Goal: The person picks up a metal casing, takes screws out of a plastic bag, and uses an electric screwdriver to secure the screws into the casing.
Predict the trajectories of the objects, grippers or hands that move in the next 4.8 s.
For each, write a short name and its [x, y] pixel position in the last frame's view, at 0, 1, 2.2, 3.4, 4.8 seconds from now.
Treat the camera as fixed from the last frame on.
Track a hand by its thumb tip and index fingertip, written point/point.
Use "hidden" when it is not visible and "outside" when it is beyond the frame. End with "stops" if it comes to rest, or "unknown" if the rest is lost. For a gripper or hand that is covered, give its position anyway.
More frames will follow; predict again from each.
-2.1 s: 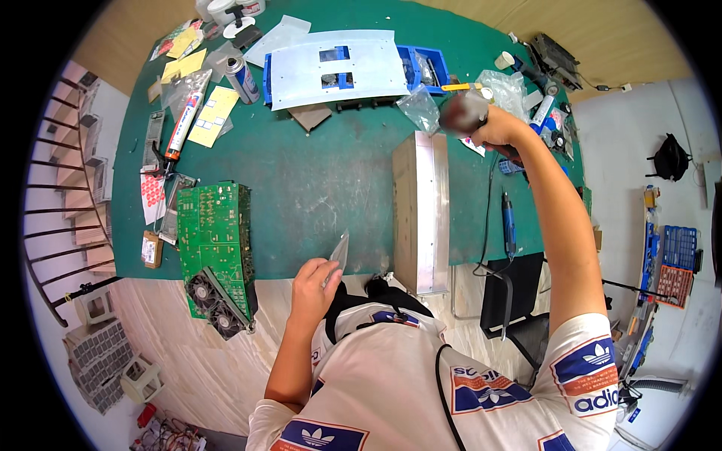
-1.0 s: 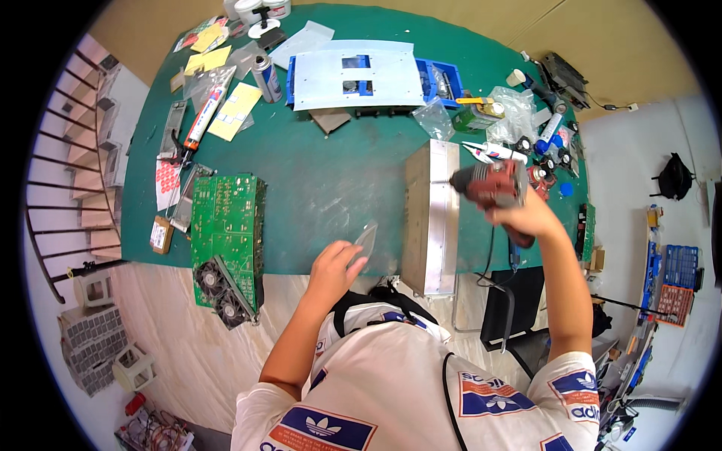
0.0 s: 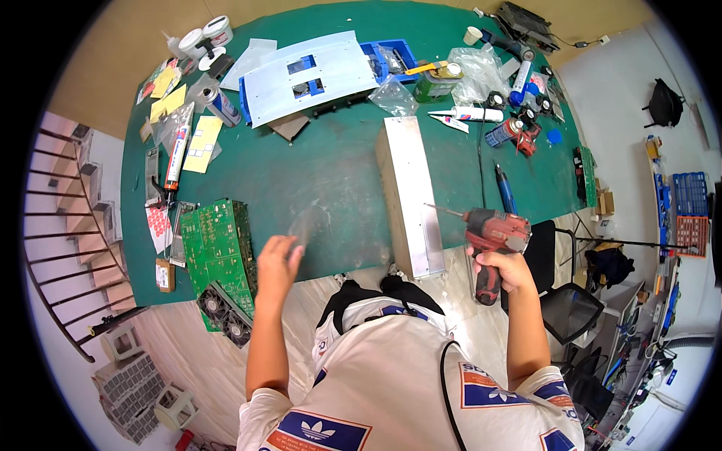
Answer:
red cordless electric screwdriver: [494, 239] [457, 165] [450, 172] [450, 172] [458, 166]
rectangular metal casing: [411, 197] [411, 197] [410, 198] [374, 221] [369, 205]
small clear plastic screw bag: [302, 224] [279, 202] stops
left hand: [297, 249]/[294, 240] [361, 315]/[358, 310] [400, 266]/[416, 270] [371, 289]/[378, 275] [362, 272]/[363, 267]
right hand: [479, 258]/[476, 236] [449, 165]/[448, 168] [403, 198]/[446, 161] [403, 213]/[405, 191] [452, 181]/[460, 177]

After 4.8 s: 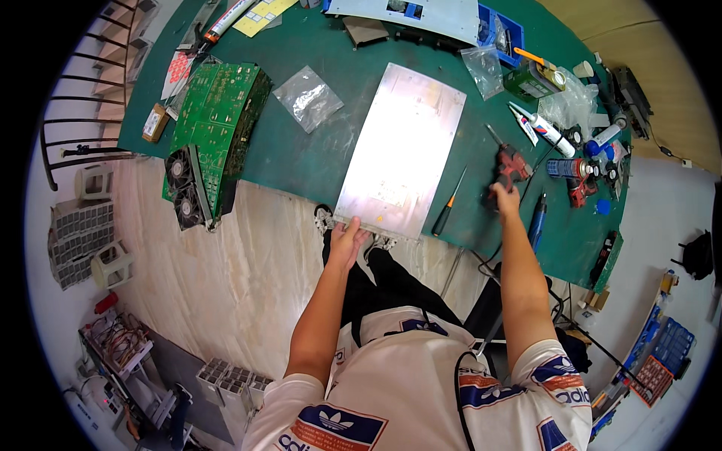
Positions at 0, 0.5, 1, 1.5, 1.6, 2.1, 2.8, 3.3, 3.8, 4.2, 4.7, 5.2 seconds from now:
red cordless electric screwdriver: [509, 169] [584, 224] [481, 288] [380, 272] [376, 271] [375, 270] [372, 267] [366, 246] [371, 247] [373, 248] [373, 250] [375, 261]
small clear plastic screw bag: [308, 98] [308, 98] [308, 98] [308, 98] [308, 98] [308, 98] [303, 98] [303, 133] [290, 160] [285, 165] [302, 169] [318, 176]
left hand: [353, 217]/[355, 214] [345, 212]/[356, 209] [304, 225]/[307, 218] [297, 175]/[301, 161] [296, 173]/[300, 160] [306, 156]/[311, 141] [310, 124]/[314, 118] [278, 156]/[286, 149] [276, 170]/[280, 159] [277, 172]/[279, 163] [294, 179]/[295, 170] [310, 189]/[312, 178]
right hand: [492, 182]/[500, 183] [548, 231]/[561, 208] [448, 292]/[465, 270] [373, 288]/[384, 278] [369, 287]/[381, 277] [367, 288]/[381, 276] [362, 287]/[377, 275] [379, 273]/[389, 248] [375, 272]/[391, 259] [376, 273]/[392, 258] [376, 272]/[391, 262] [373, 281]/[388, 266]

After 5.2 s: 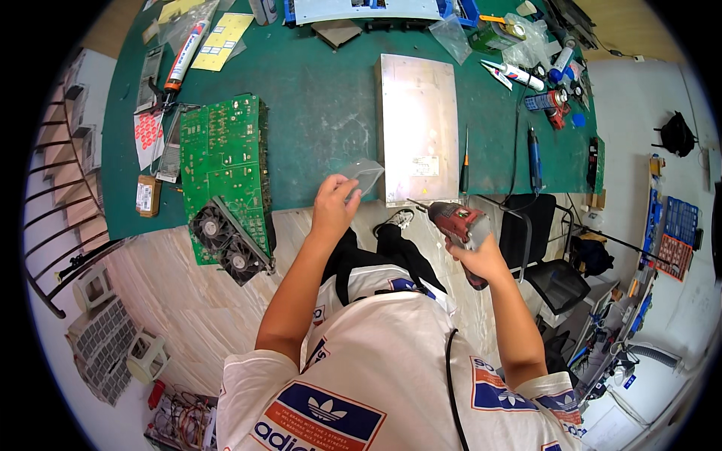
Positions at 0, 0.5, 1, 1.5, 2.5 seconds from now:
red cordless electric screwdriver: [461, 229] [441, 225] [492, 228] [487, 230] [487, 216]
small clear plastic screw bag: [362, 177] [363, 181] [332, 178] [315, 165] [325, 142]
left hand: [356, 192]/[355, 181] [364, 204]/[363, 191] [327, 195]/[324, 182] [311, 181]/[307, 169] [334, 166]/[329, 150]
right hand: [447, 248]/[452, 231] [426, 250]/[425, 229] [477, 243]/[479, 228] [475, 241]/[477, 233] [478, 233]/[481, 225]

